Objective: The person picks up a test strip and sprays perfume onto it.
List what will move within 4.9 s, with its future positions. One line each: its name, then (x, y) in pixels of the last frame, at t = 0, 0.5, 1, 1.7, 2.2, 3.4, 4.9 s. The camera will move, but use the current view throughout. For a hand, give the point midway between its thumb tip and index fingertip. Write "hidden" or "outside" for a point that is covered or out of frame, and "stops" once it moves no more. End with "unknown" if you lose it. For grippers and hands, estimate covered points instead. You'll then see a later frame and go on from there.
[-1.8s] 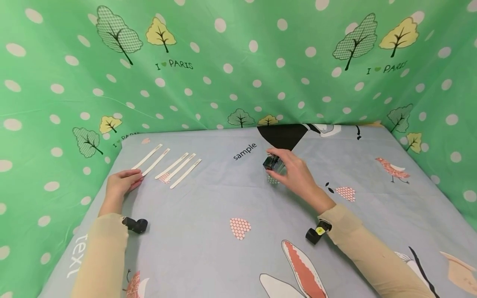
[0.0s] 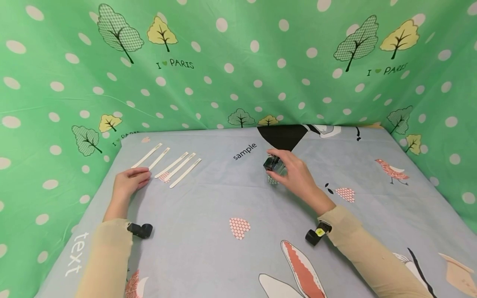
white paper test strip: (171, 165) (171, 165) (172, 164) (172, 164) (172, 163) (174, 161) (198, 154)
left hand: (146, 172) (148, 172) (150, 174) (152, 176) (152, 177) (154, 175) (175, 165)

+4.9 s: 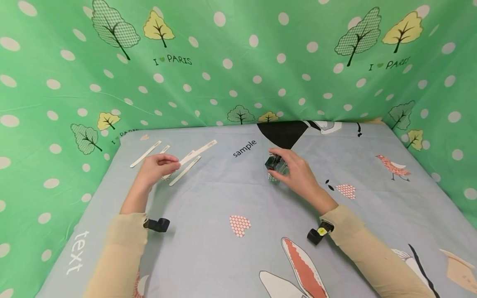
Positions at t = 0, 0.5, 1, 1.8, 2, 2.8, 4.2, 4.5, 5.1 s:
white paper test strip: (198, 152) (206, 153) (213, 154) (221, 156) (222, 155) (228, 157) (227, 156) (225, 156) (222, 156)
left hand: (174, 163) (183, 163) (189, 164) (196, 165) (198, 166) (204, 166) (203, 165) (201, 166) (197, 166)

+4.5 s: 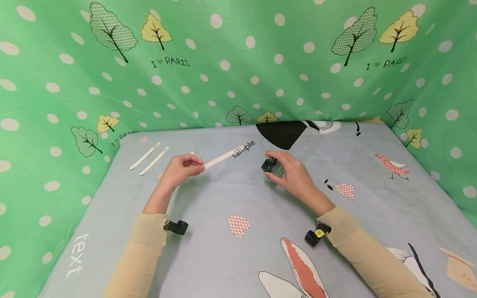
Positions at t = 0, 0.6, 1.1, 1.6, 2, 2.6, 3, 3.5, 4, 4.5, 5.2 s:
white paper test strip: (224, 156) (220, 157) (217, 157) (212, 158) (210, 159) (204, 160) (199, 161) (191, 160) (180, 158) (171, 158) (167, 163)
left hand: (200, 167) (196, 167) (192, 168) (189, 169) (187, 170) (181, 172) (177, 173) (168, 174) (159, 172) (153, 172) (149, 175)

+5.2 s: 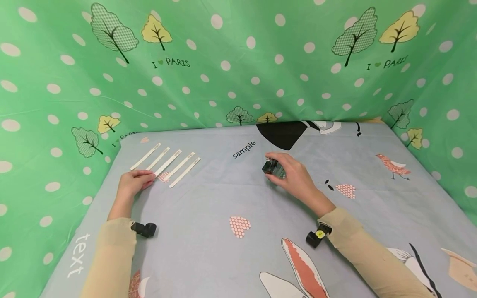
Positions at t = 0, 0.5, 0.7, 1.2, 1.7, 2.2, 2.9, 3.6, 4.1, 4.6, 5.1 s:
left hand: (150, 176) (147, 177) (146, 177) (146, 176) (150, 176) (155, 176) (159, 179) (159, 180) (159, 180) (160, 178) (166, 174)

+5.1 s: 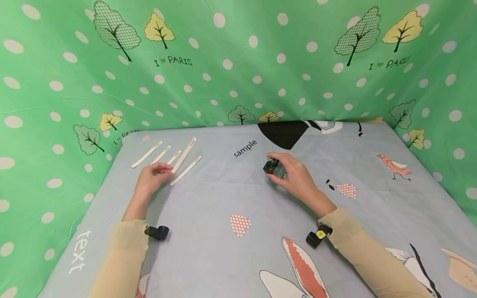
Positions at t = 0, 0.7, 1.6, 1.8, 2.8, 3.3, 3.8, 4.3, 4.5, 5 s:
white paper test strip: (184, 156) (194, 154) (206, 152) (208, 153) (221, 157) (225, 158) (227, 159) (226, 159) (225, 159) (222, 158)
left hand: (167, 172) (176, 171) (189, 169) (191, 169) (202, 172) (206, 174) (208, 175) (207, 175) (205, 175) (203, 174)

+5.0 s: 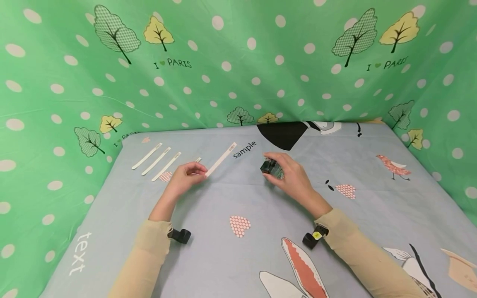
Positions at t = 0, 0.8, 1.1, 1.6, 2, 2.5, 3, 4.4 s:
white paper test strip: (221, 159) (217, 159) (214, 159) (210, 159) (207, 159) (202, 159) (198, 159) (179, 166)
left hand: (202, 175) (198, 175) (196, 175) (192, 175) (189, 175) (185, 175) (180, 175) (163, 178)

